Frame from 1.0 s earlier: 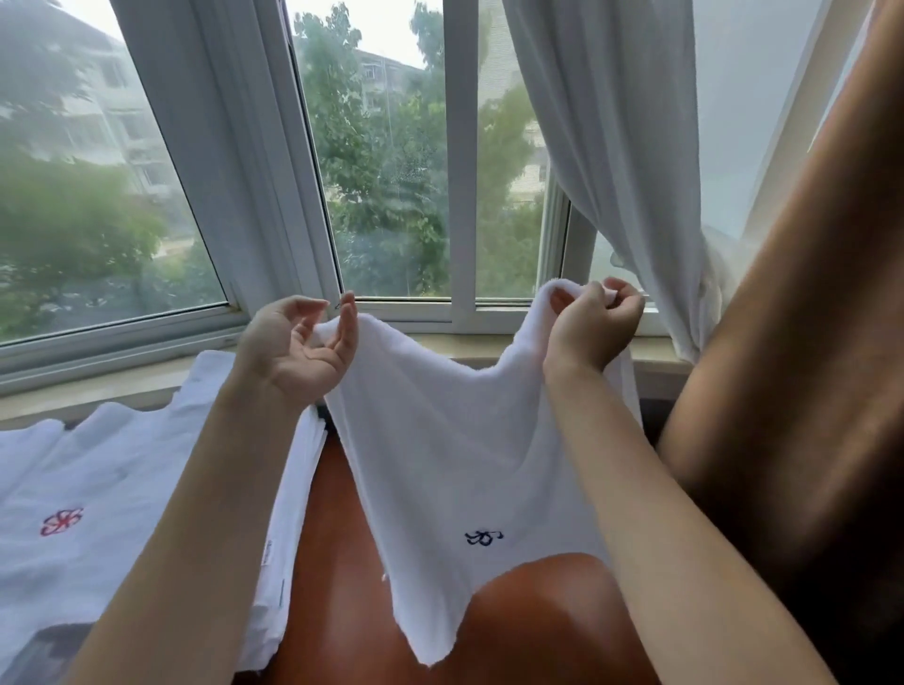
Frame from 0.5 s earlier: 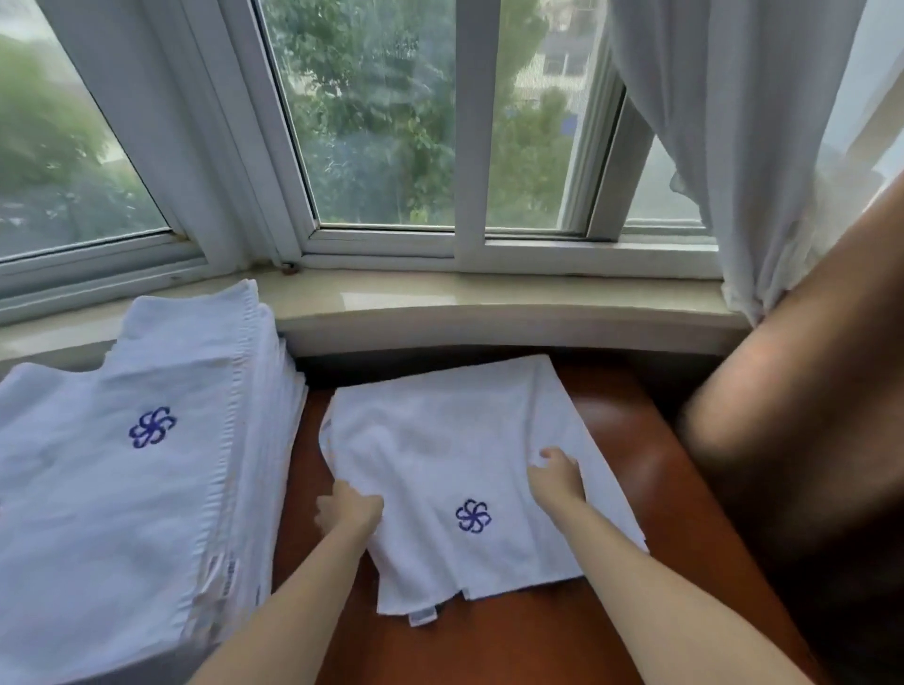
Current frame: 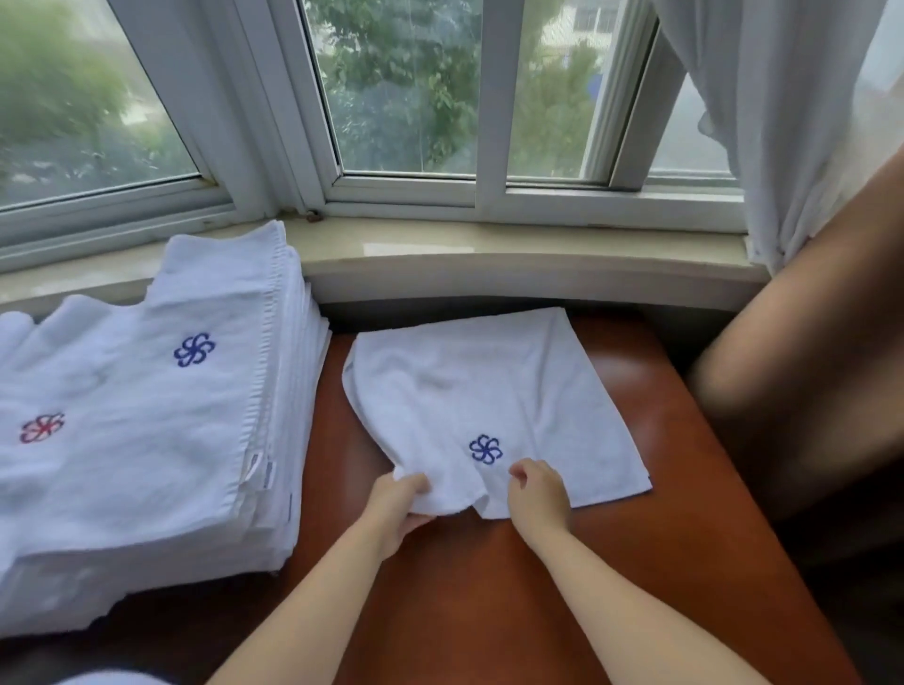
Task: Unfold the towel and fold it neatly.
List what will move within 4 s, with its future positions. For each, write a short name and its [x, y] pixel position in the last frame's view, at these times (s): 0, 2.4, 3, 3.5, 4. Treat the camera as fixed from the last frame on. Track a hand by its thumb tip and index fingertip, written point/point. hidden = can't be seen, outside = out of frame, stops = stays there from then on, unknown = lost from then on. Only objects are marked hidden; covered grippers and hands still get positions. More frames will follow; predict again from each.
white towel with blue flower emblem: [487, 410] [475, 430] [481, 394] [497, 404] [505, 488]
left hand: [426, 488]/[431, 473] [365, 509]/[344, 519] [361, 350]/[367, 376] [332, 458]/[332, 473] [375, 607]/[371, 605]
right hand: [522, 475]/[512, 467] [635, 470]/[628, 479] [629, 342]/[628, 355] unknown

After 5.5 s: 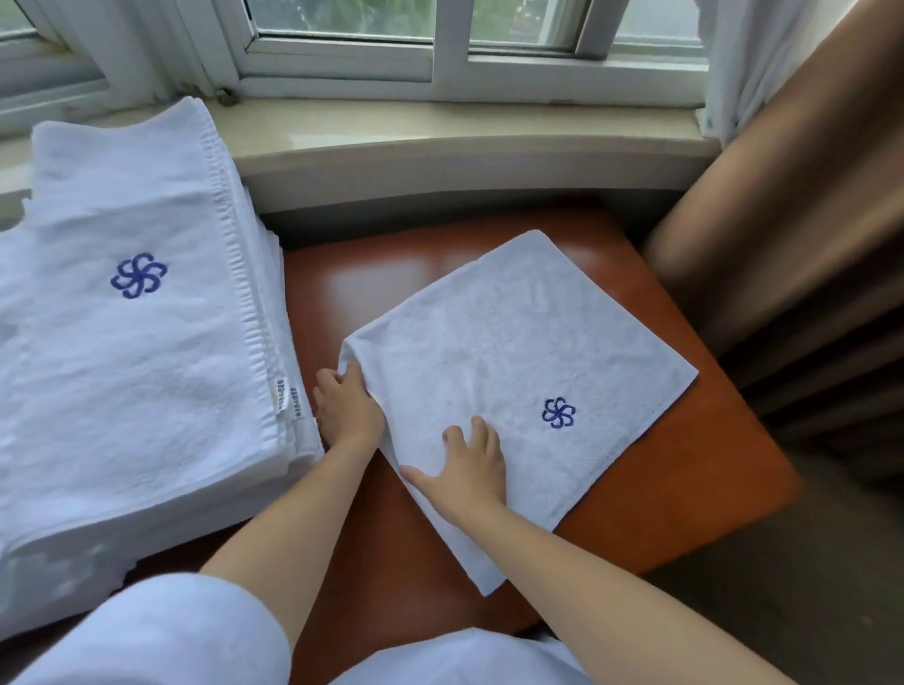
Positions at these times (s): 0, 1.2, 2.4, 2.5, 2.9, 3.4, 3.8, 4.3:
white towel with blue flower emblem: [508, 388] [500, 384] [502, 384] [504, 382] [487, 372] [496, 355] [493, 204] [502, 367]
left hand: [361, 384]/[353, 368] [340, 357]/[345, 361] [409, 429]/[396, 420] [403, 426]/[387, 419] [350, 413]/[325, 430] [351, 352]/[347, 349] [318, 226]/[319, 273] [369, 398]/[355, 415]
right hand: [402, 461]/[446, 427] [420, 493]/[451, 423] [528, 348]/[529, 334] [539, 341]/[535, 332] [580, 305]/[586, 296] [570, 261]/[573, 263] [643, 166]/[631, 181] [625, 339]/[630, 346]

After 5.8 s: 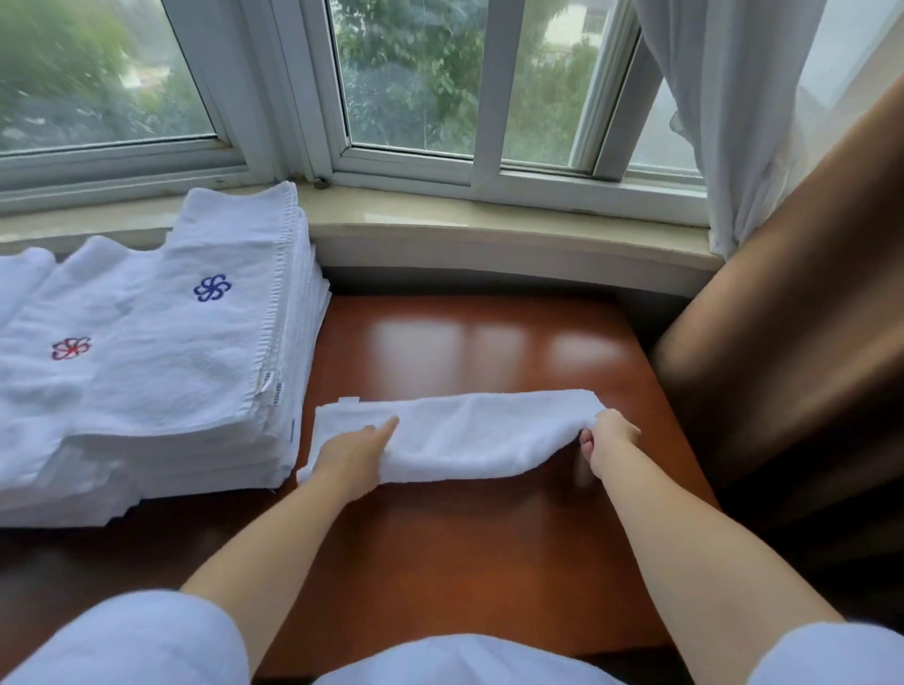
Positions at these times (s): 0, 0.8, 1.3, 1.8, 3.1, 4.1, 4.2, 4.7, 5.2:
white towel with blue flower emblem: [459, 435] [447, 457] [441, 465] [412, 476] [77, 343] outside outside outside outside
left hand: [364, 455]/[392, 413] [390, 431]/[375, 427] [410, 450]/[416, 435] [340, 496]/[359, 494] outside outside outside outside outside

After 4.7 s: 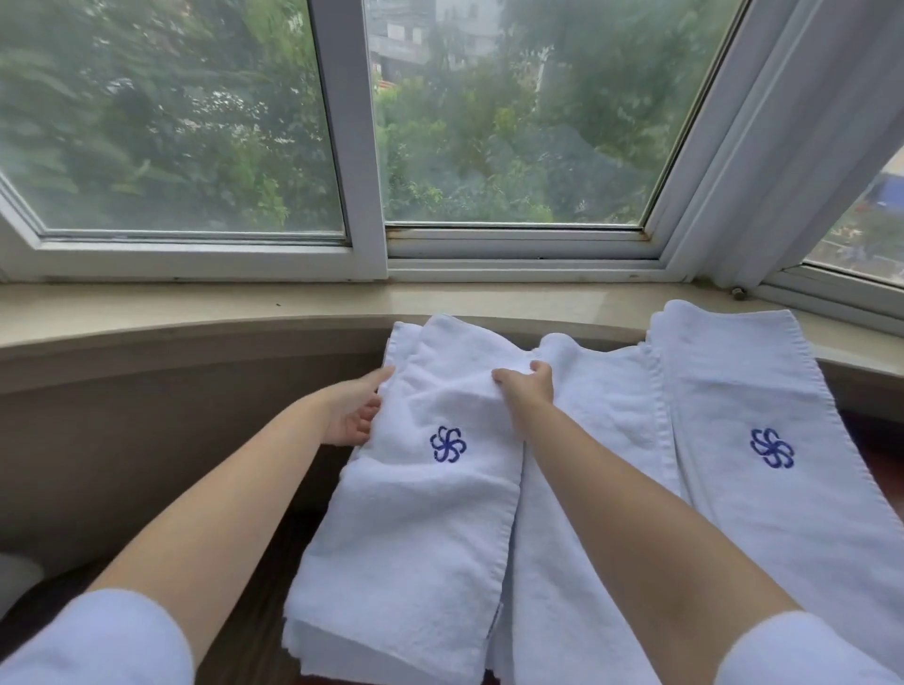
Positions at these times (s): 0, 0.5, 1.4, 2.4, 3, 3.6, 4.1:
white towel with blue flower emblem: [428, 494] [426, 468] [415, 482] [409, 469] stops
left hand: [405, 371]/[405, 416] [408, 359]/[404, 354] [375, 567]/[344, 540] [557, 394]/[538, 385] [574, 446]/[568, 413] [649, 590]/[657, 565] [679, 670]/[699, 655]
right hand: [498, 375]/[531, 363] [494, 359]/[529, 340] [462, 586]/[499, 531] [631, 428]/[634, 399] [644, 448]/[637, 415] outside/[770, 571] outside/[824, 668]

